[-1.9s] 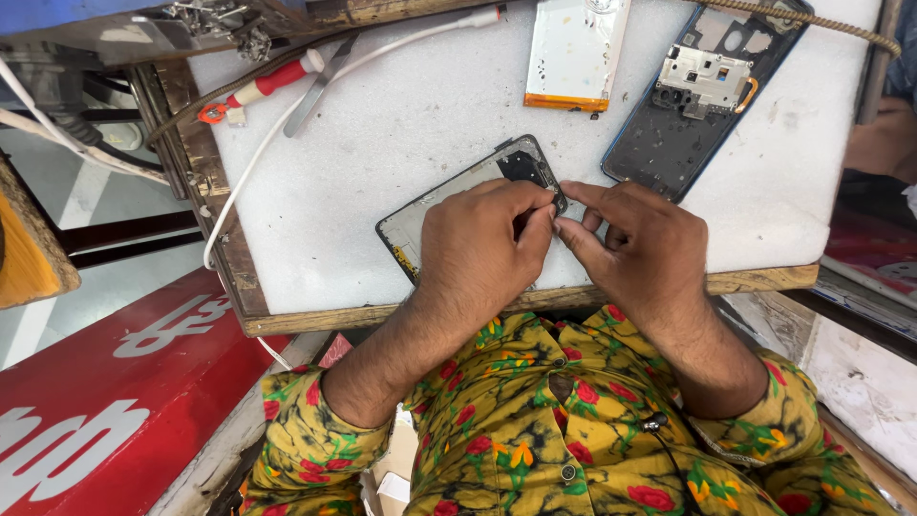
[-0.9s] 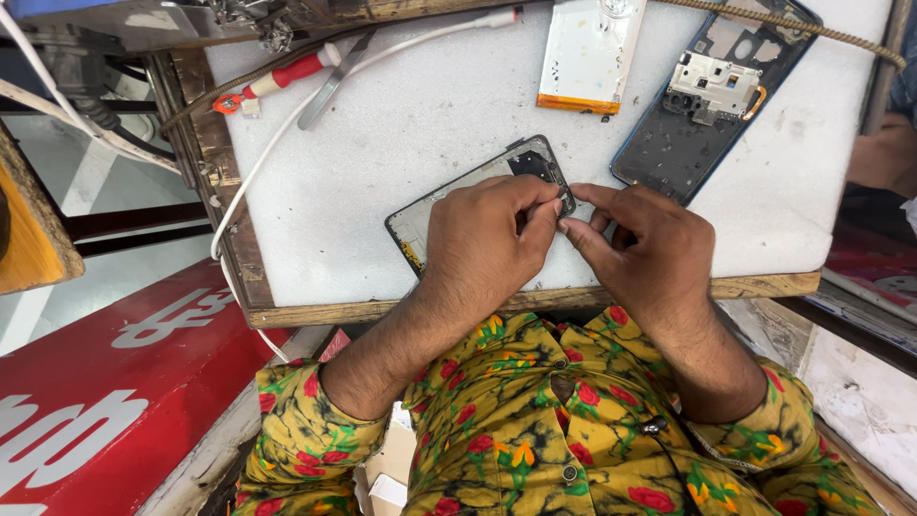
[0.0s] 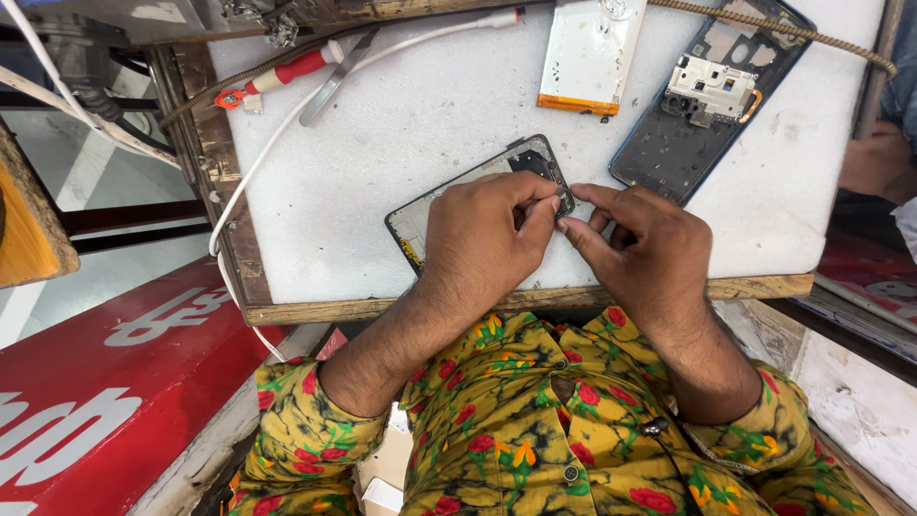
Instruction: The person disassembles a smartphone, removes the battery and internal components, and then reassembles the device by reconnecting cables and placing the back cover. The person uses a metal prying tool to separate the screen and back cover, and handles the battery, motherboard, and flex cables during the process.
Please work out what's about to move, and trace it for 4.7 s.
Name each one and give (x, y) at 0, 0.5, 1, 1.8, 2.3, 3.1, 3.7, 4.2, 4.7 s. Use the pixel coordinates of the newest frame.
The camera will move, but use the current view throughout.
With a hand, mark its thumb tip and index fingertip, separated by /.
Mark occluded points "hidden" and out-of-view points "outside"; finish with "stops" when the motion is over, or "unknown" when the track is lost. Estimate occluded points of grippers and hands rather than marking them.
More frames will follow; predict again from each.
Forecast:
left hand: (553, 203)/(551, 194) (552, 203)/(548, 196) (555, 200)/(550, 190) (555, 206)/(547, 206) (556, 214)/(549, 211) (552, 204)/(548, 197) (557, 217)/(550, 213) (439, 255)/(445, 230) (485, 222)/(482, 201)
right hand: (567, 226)/(578, 184) (566, 226)/(578, 184) (567, 226)/(580, 184) (566, 225)/(578, 186) (568, 223)/(579, 184) (565, 223)/(579, 186) (569, 221)/(579, 183) (613, 230)/(604, 227) unknown

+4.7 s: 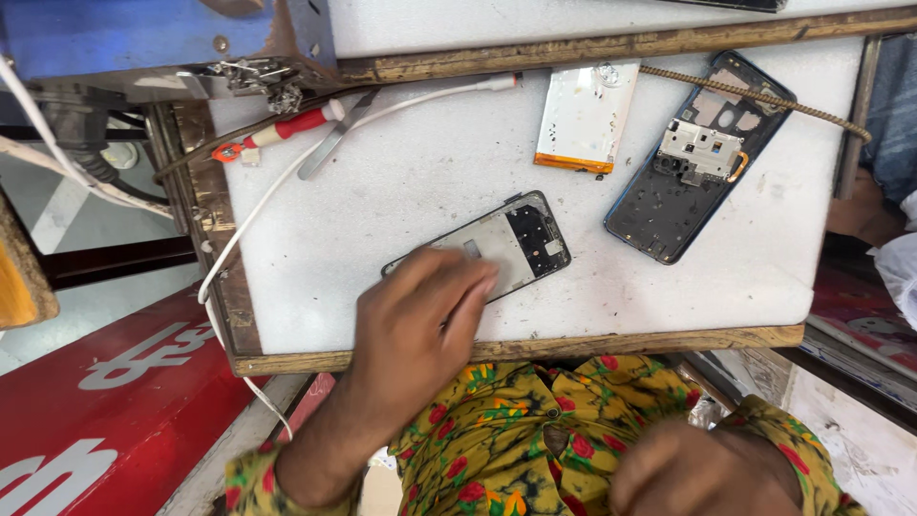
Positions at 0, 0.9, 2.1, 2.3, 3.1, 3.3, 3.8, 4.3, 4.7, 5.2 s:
small thin metal blade: hidden hidden hidden hidden hidden hidden hidden (507, 343) (476, 352) (445, 331)
left hand: (489, 284)/(487, 265) (543, 218)/(539, 201) (541, 225)/(541, 209) (537, 211)/(533, 198) (542, 212)/(537, 198) (543, 226)/(542, 213) (527, 216)/(524, 204) (506, 350)/(490, 343) (454, 361)/(445, 355) (437, 345)/(436, 326)

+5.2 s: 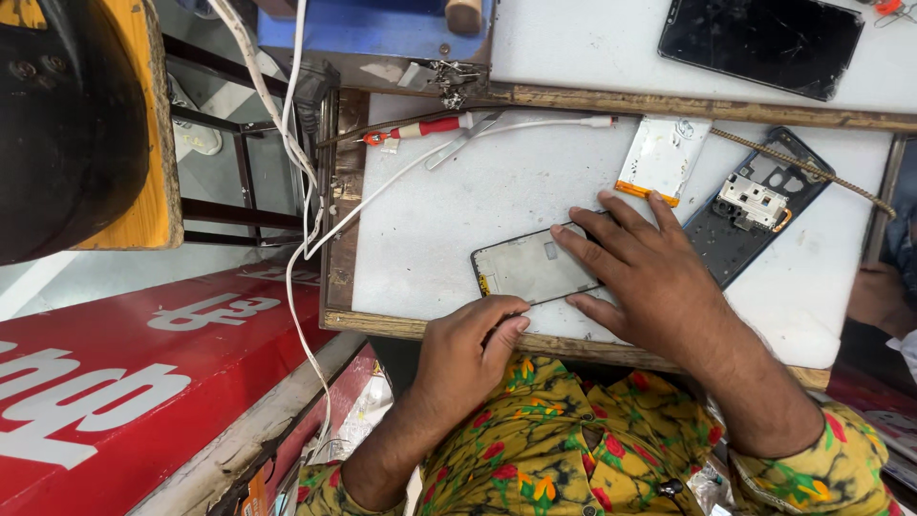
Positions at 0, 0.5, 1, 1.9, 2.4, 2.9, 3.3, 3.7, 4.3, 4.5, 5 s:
phone mid-frame with grey plate and black rim: (552, 262) (566, 259) (569, 259) (542, 263) (539, 264) (537, 267) (531, 264) (531, 264) (526, 260) (525, 262) (531, 255)
small thin metal blade: (527, 310) (510, 256) (521, 260) (498, 230) (493, 212) (494, 213) (509, 222) hidden hidden hidden (562, 306)
left hand: (519, 320)/(519, 304) (504, 266)/(499, 250) (517, 264)/(510, 255) (494, 237)/(486, 226) (490, 219)/(482, 210) (490, 221)/(485, 216) (497, 220)/(491, 216) (494, 217)/(488, 216) (495, 216)/(495, 218) (504, 231)/(498, 218) (551, 311)/(560, 272)
right hand: (577, 303)/(561, 232) (579, 303)/(584, 238) (615, 296)/(625, 218) (591, 293)/(597, 246) (563, 328)/(587, 252) (556, 330)/(581, 256) (553, 330)/(579, 256) (545, 325)/(571, 248) (543, 324)/(568, 247) (544, 327)/(569, 250) (574, 320)/(583, 292)

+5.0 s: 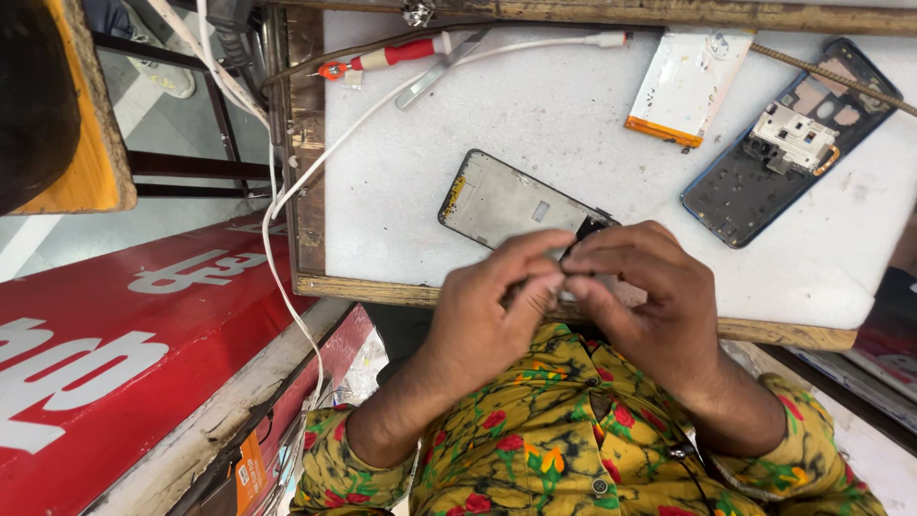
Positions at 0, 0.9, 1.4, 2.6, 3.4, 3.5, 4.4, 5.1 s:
small thin metal blade: (560, 272) (498, 179) hidden (431, 63) (483, 150) (484, 152) (497, 191) (475, 156)
left hand: (548, 277)/(559, 233) (487, 196)/(483, 176) (506, 196)/(499, 183) (422, 59)/(421, 62) (482, 176)/(481, 152) (484, 178)/(483, 153) (493, 193)/(491, 175) (468, 170)/(463, 154)
right hand: (574, 287)/(585, 255) (571, 286)/(604, 218) (561, 291)/(598, 215) (557, 290)/(588, 213) stops

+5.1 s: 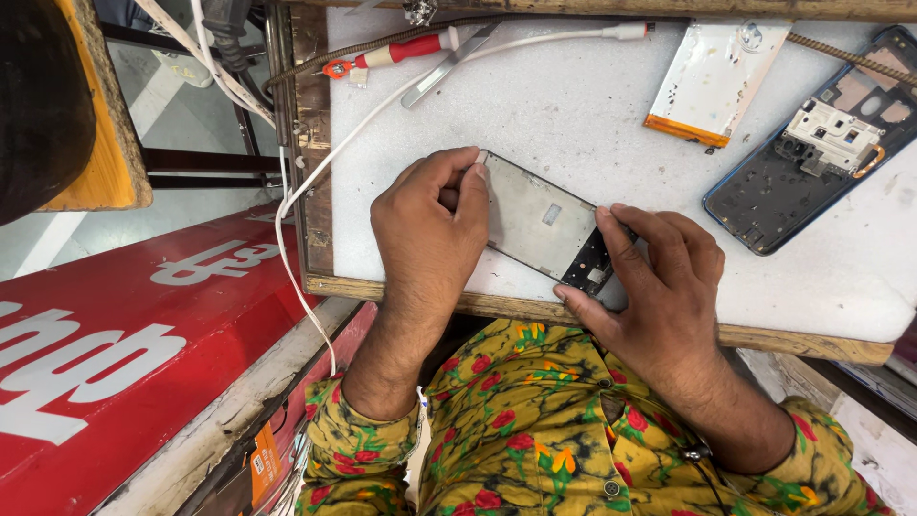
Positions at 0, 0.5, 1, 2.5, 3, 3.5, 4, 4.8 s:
small thin metal blade: (481, 158) (490, 157) (530, 183) hidden hidden hidden hidden hidden
left hand: (475, 172)/(469, 156) (494, 172)/(493, 164) (515, 183)/(517, 177) (607, 246)/(609, 225) (617, 241)/(615, 223) (621, 242)/(620, 224) (626, 236)/(613, 233) (547, 188)/(543, 185)
right hand: (563, 293)/(602, 215) (562, 296)/(597, 218) (558, 292)/(592, 216) (600, 312)/(616, 261) (602, 311)/(617, 265) (603, 310)/(617, 270) (605, 308)/(617, 272) (599, 303)/(614, 261)

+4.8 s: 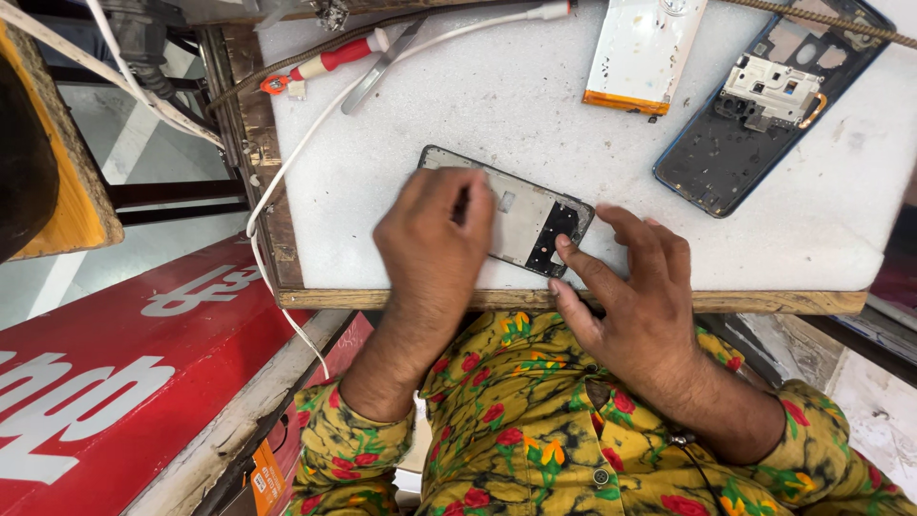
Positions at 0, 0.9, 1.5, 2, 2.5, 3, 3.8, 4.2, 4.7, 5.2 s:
left hand: (483, 180)/(480, 178) (553, 208)/(542, 199) (511, 190)/(503, 186) (498, 184)/(486, 175) (484, 181)/(477, 176) (502, 188)/(495, 186) (490, 182)/(484, 178) (493, 182)/(487, 178) (536, 202)/(529, 200) (561, 211)/(555, 206)
right hand: (557, 288)/(563, 245) (556, 287)/(580, 200) (549, 287)/(579, 201) (549, 291)/(577, 201) (549, 291)/(576, 201) (549, 286)/(574, 202) (547, 288)/(572, 203) (548, 286)/(600, 188) stops

